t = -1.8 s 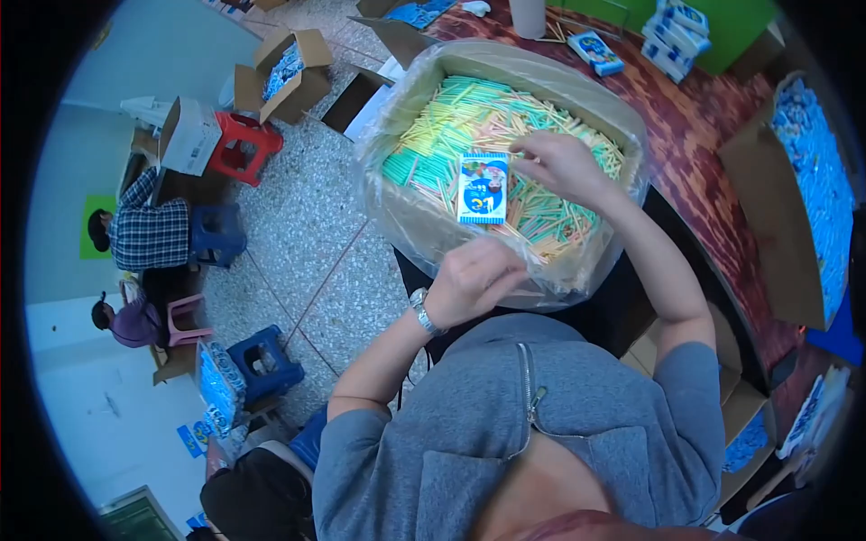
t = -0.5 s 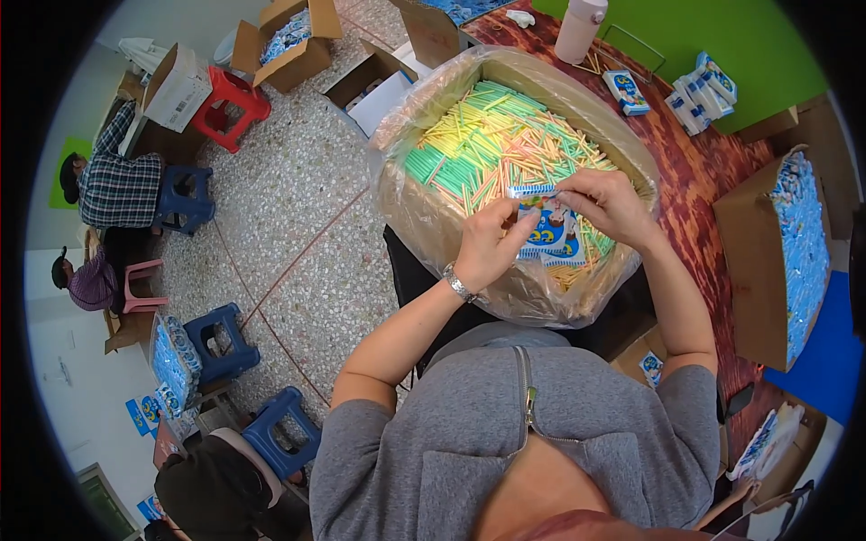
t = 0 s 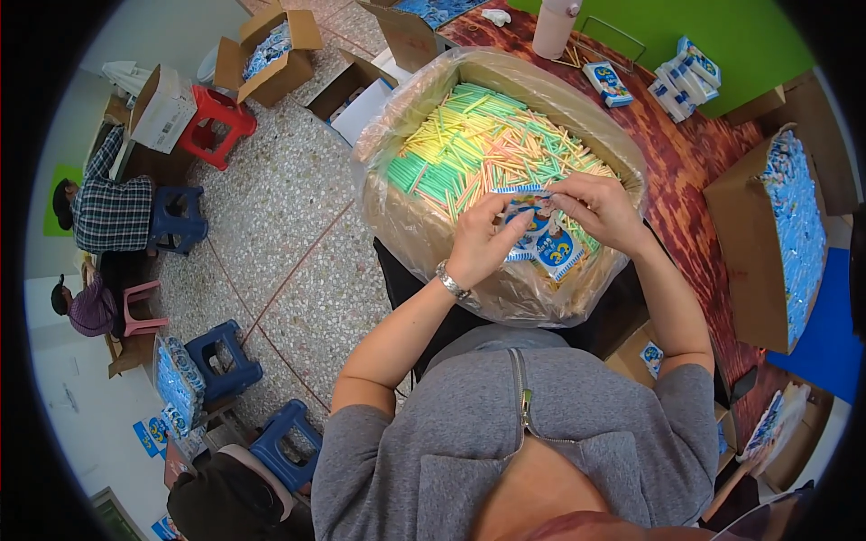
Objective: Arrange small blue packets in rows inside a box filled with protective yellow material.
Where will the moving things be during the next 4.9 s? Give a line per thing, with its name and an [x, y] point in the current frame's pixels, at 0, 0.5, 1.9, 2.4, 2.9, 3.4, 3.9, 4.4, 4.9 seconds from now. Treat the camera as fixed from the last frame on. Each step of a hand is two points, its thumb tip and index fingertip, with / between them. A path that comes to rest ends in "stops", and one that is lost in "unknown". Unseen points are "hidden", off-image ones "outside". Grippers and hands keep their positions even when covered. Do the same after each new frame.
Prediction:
blue and white packet: [522, 219] [526, 196] [455, 166] [461, 168] [471, 169] [517, 142] [513, 149] [522, 165] [525, 170]
bunch of pastel candy straws: hidden hidden hidden hidden [549, 152] [569, 181] [577, 161] [547, 155] [544, 158]
left hand: [525, 219]/[521, 204] [534, 210]/[515, 212] [469, 177]/[460, 178] [474, 181]/[466, 178] [483, 181]/[465, 192] [515, 136]/[520, 130] [518, 169]/[505, 164] [527, 184]/[507, 167] [530, 188]/[515, 169]
right hand: [554, 202]/[550, 196] [543, 193]/[541, 180] [514, 163]/[502, 139] [547, 177]/[536, 151] [546, 169]/[548, 163] [557, 178]/[563, 193] [571, 170]/[558, 165] [563, 177]/[531, 129] [573, 173]/[535, 126]

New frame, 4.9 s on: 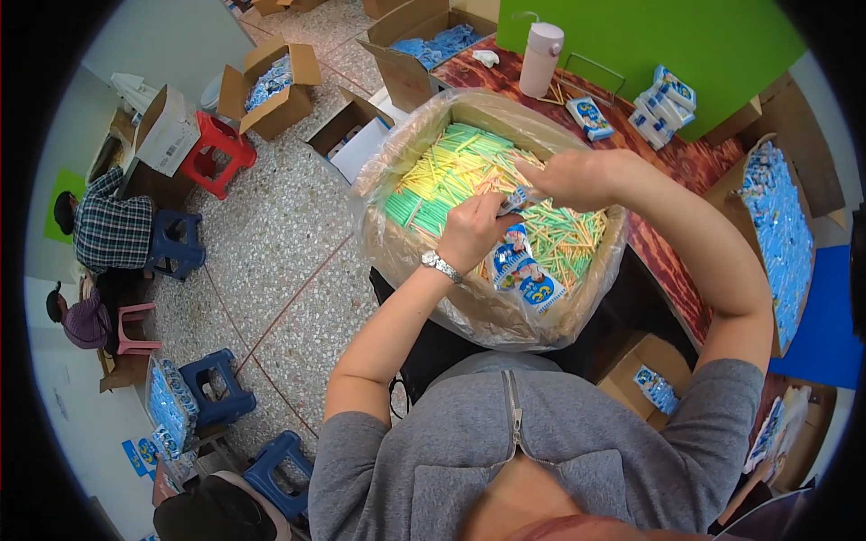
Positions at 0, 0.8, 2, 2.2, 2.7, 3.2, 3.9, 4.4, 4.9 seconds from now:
blue and white packet: [511, 203] [523, 191] [587, 184] stops
blue and white packet: [510, 250] [510, 250] [511, 244] [513, 244] [512, 242] [523, 230] [486, 190] [504, 167] [486, 162]
bunch of pastel candy straws: hidden hidden hidden hidden hidden hidden [525, 178] [544, 200] [546, 189]
left hand: [517, 219]/[503, 202] [525, 214]/[514, 192] [495, 230]/[492, 215] [498, 234]/[493, 214] [497, 240]/[490, 209] [516, 239]/[505, 237] [492, 210]/[474, 220] [502, 165]/[512, 164] [493, 171]/[489, 170]
right hand: [555, 203]/[521, 162] [554, 194]/[518, 142] [516, 235]/[528, 222] [522, 222]/[533, 213] [527, 226]/[524, 215] [532, 221]/[529, 215] [533, 190]/[533, 183] [542, 190]/[538, 208] [543, 191]/[534, 200]

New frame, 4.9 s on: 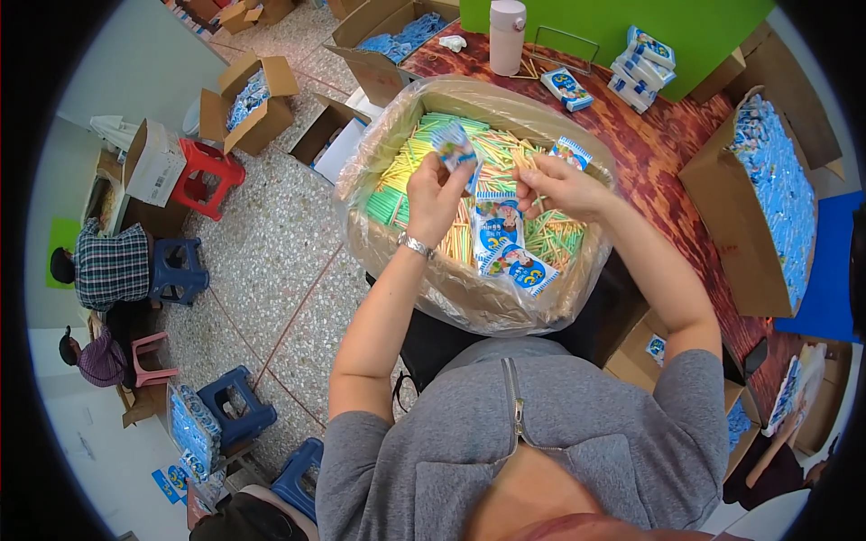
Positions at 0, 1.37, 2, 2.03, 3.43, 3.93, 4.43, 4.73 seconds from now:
blue and white packet: [456, 149] [568, 188] hidden hidden hidden [557, 202] stops
blue and white packet: [522, 269] [522, 269] [515, 210] [513, 205] [446, 140] [471, 179] [433, 173] [432, 172]
left hand: [467, 157]/[464, 156] [515, 238]/[498, 223] [490, 205]/[478, 207] [487, 202]/[475, 205] [449, 175]/[442, 164] [472, 191]/[470, 190] [440, 185]/[430, 196] [441, 182]/[433, 193]
right hand: [522, 170]/[515, 180] [572, 168]/[575, 152] [519, 209]/[511, 187] [519, 210]/[511, 188] [479, 153]/[477, 146] [465, 169]/[465, 161] [486, 173]/[497, 159] [499, 169]/[501, 163]

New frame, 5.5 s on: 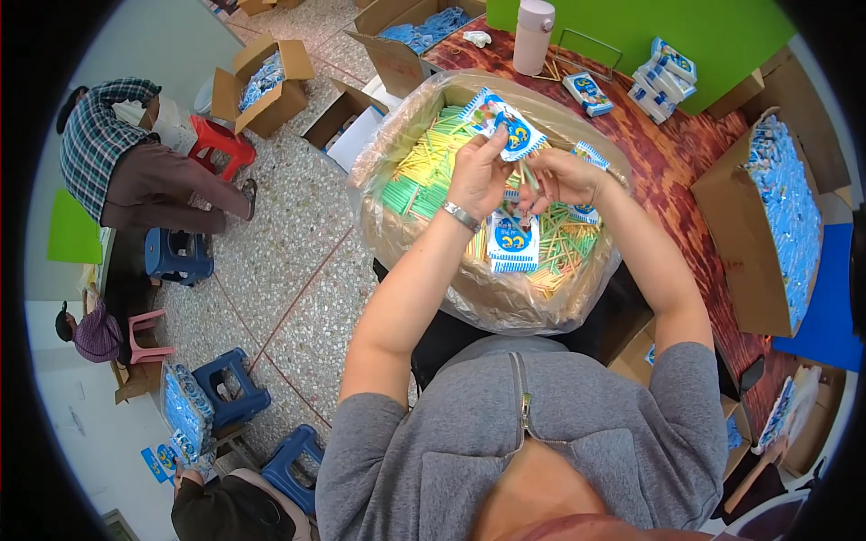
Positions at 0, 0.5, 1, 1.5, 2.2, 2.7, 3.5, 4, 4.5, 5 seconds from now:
blue and white packet: [503, 126] [493, 157] [499, 177] [507, 171] [510, 176] [526, 192] [584, 165] stops
blue and white packet: [513, 238] [513, 238] [513, 238] [513, 238] [513, 238] [513, 238] [520, 229] [528, 222] [511, 221] [510, 226]
bunch of pastel candy straws: [529, 176] [552, 149] [518, 154] [514, 150] hidden hidden hidden hidden hidden hidden
left hand: [499, 129]/[505, 123] [491, 162]/[483, 167] [500, 184]/[481, 183] [503, 192]/[487, 185] [508, 193]/[490, 188] [519, 190]/[511, 189] [510, 229]/[495, 195] [522, 229]/[496, 226] [501, 227]/[489, 232] [503, 244]/[487, 246]
right hand: [526, 158]/[518, 175] [539, 151]/[546, 164] [539, 152]/[543, 142] [528, 149]/[528, 140] [526, 154]/[526, 141] [526, 193]/[505, 158] [526, 203]/[536, 193] [546, 195]/[536, 183] [481, 154]/[466, 139] [536, 189]/[526, 181]

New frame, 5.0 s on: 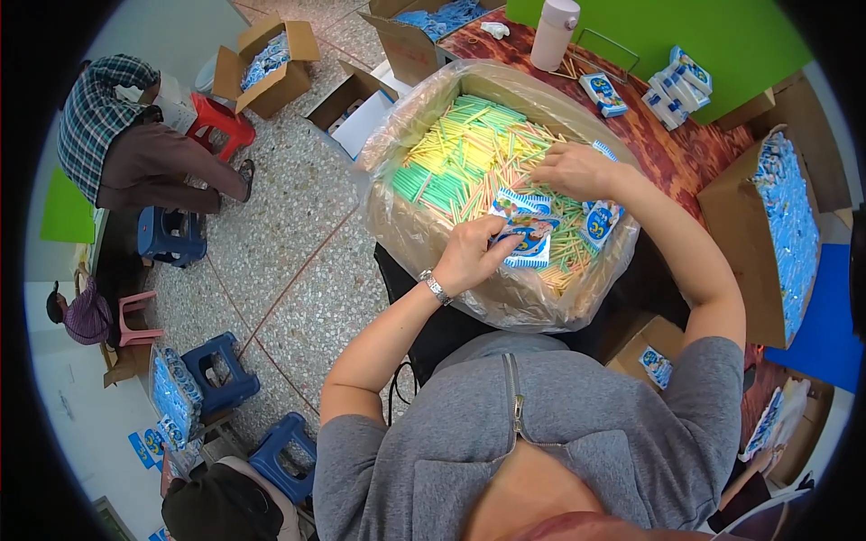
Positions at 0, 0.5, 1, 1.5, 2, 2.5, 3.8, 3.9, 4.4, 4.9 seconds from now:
blue and white packet: [524, 220] [524, 202] [485, 170] [461, 159] [472, 162] [500, 173] [536, 174] [558, 190] [602, 166] [602, 166]
bunch of pastel candy straws: hidden hidden hidden [494, 168] [504, 171] [545, 149] hidden hidden hidden hidden
left hand: [516, 238]/[498, 239] [513, 218]/[502, 219] [489, 191]/[474, 200] [468, 179]/[457, 190] [476, 182]/[464, 192] [491, 191]/[475, 193] [531, 193]/[522, 180] [535, 199]/[528, 182] [518, 241]/[509, 226] [521, 241]/[509, 219]
right hand: [550, 185]/[540, 176] [520, 192]/[521, 180] [541, 165]/[528, 140] [513, 179]/[491, 174] [520, 185]/[521, 181] [551, 158]/[560, 158] [559, 173]/[540, 147] [575, 194]/[558, 166] [544, 222]/[557, 199] [543, 210]/[553, 194]

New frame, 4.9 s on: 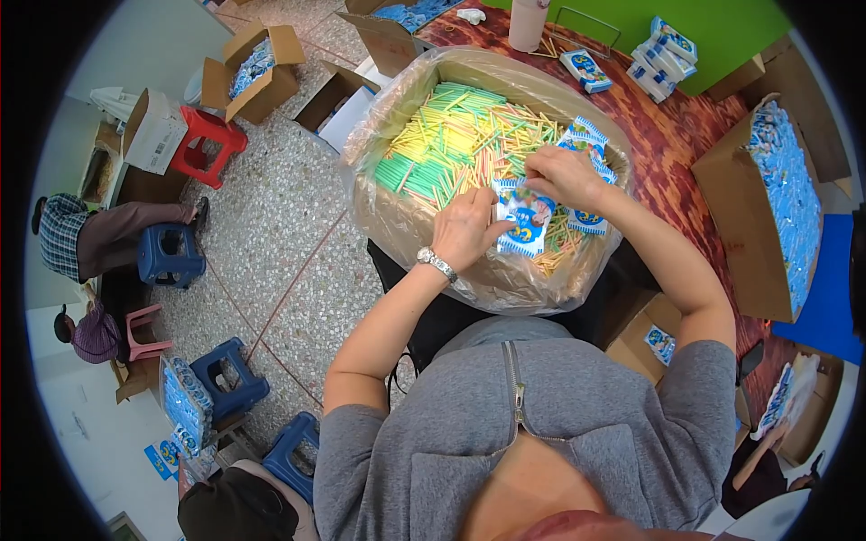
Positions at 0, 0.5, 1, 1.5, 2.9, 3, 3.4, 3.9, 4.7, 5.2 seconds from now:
blue and white packet: [522, 215] [514, 199] [459, 156] [445, 152] [488, 161] [484, 159] [486, 167] [489, 170] [568, 149] [581, 137]
bunch of pastel candy straws: hidden hidden hidden [481, 161] [515, 141] [513, 141] [505, 146] [515, 152] hidden hidden
left hand: [507, 225]/[493, 203] [511, 206]/[499, 183] [472, 178]/[452, 191] [457, 172]/[442, 186] [485, 184]/[469, 175] [484, 183]/[467, 174] [490, 187]/[469, 180] [493, 188]/[474, 178] [514, 243]/[509, 238] [512, 218]/[501, 207]
right hand: [527, 192]/[536, 174] [530, 177]/[533, 168] [496, 150]/[478, 140] [497, 173]/[495, 171] [548, 136]/[550, 127] [544, 138]/[548, 129] [516, 153]/[533, 135] [521, 167]/[536, 143] [558, 181]/[557, 154] [548, 178]/[551, 172]

